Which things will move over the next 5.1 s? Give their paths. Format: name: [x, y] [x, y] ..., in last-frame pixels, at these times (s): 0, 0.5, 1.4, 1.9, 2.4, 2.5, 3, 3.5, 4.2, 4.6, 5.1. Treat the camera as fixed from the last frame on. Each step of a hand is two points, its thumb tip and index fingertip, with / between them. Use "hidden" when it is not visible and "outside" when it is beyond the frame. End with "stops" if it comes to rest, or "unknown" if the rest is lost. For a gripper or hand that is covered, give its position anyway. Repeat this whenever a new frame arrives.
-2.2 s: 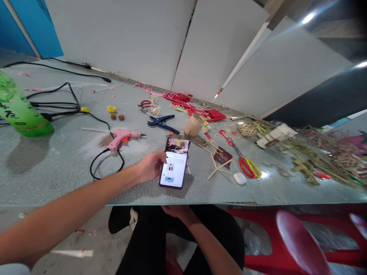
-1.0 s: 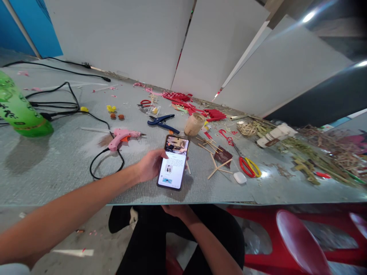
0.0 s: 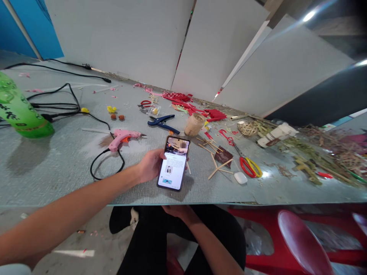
left hand: [167, 158]/[185, 155] [167, 158]/[185, 155] [167, 159]/[185, 156] [167, 159]/[185, 157] [168, 165]/[185, 157] [169, 167]/[184, 156] [171, 163]/[185, 159] [171, 162]/[185, 160] [171, 161]/[185, 157] [171, 160]/[186, 160] [170, 168]/[184, 157]

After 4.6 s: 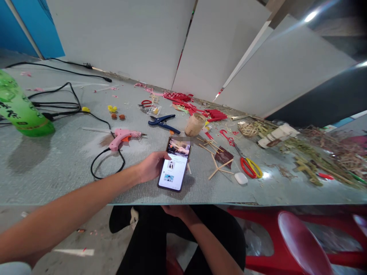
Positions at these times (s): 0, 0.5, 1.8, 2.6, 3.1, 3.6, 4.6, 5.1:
black smartphone: [175, 164] [175, 165] [176, 163] [176, 163] [176, 163] [176, 164] [176, 171] [167, 149]
left hand: [172, 160]/[186, 160] [171, 168]/[185, 157] [177, 172]/[182, 157] [171, 170]/[184, 155] [176, 151]/[186, 156] [171, 169]/[185, 155] [176, 160]/[187, 163] [167, 141]/[176, 141]

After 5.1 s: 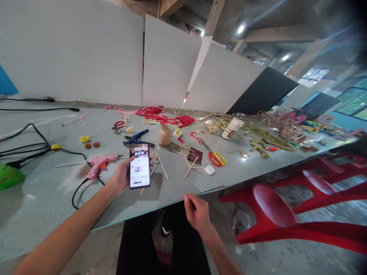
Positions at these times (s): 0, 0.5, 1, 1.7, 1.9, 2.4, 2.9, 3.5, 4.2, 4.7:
left hand: [138, 160]/[146, 158] [143, 161]/[147, 161] [141, 160]/[148, 160] [141, 159]/[148, 159] [142, 162]/[148, 159] [141, 166]/[145, 161] [140, 164]/[147, 162] [141, 169]/[147, 161] [140, 165]/[146, 162] [139, 165]/[146, 162]
right hand: [185, 201]/[181, 202] [158, 157]/[160, 146] [154, 160]/[154, 150] [160, 156]/[158, 149] [160, 156]/[158, 146] [146, 178]/[149, 150] [152, 164]/[149, 151] [153, 166]/[148, 153] [149, 171]/[148, 153] [153, 164]/[149, 152]

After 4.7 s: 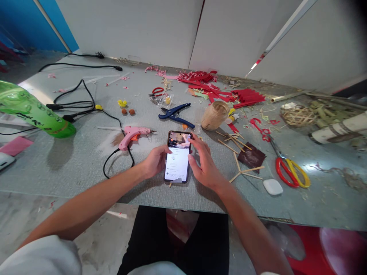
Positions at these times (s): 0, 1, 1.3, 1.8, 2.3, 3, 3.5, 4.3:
right hand: [191, 157]/[188, 139] [179, 170]/[186, 141] [185, 164]/[187, 140] [190, 159]/[187, 141] [191, 159]/[187, 141] [179, 171]/[186, 141] [185, 162]/[188, 140] [180, 169]/[186, 140]

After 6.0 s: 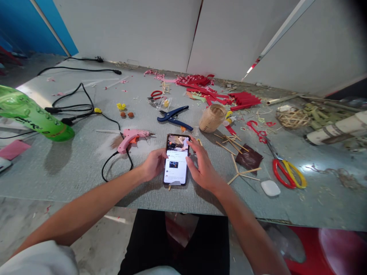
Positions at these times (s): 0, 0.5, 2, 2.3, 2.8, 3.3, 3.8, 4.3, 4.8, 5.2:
right hand: [189, 158]/[187, 141] [190, 159]/[187, 142] [189, 160]/[187, 142] [190, 159]/[186, 142] [179, 171]/[186, 142] unknown

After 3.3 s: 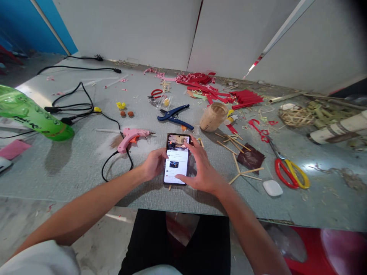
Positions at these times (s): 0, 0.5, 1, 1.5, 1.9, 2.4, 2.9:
black smartphone: [177, 160] [177, 160] [177, 160] [177, 160] [177, 160] [176, 160] [158, 151]
left hand: [168, 158]/[173, 153] [168, 158]/[174, 153] [168, 158]/[175, 153] [168, 158]/[176, 153] [168, 159]/[175, 154] [169, 159]/[175, 154] [148, 146]/[167, 138]

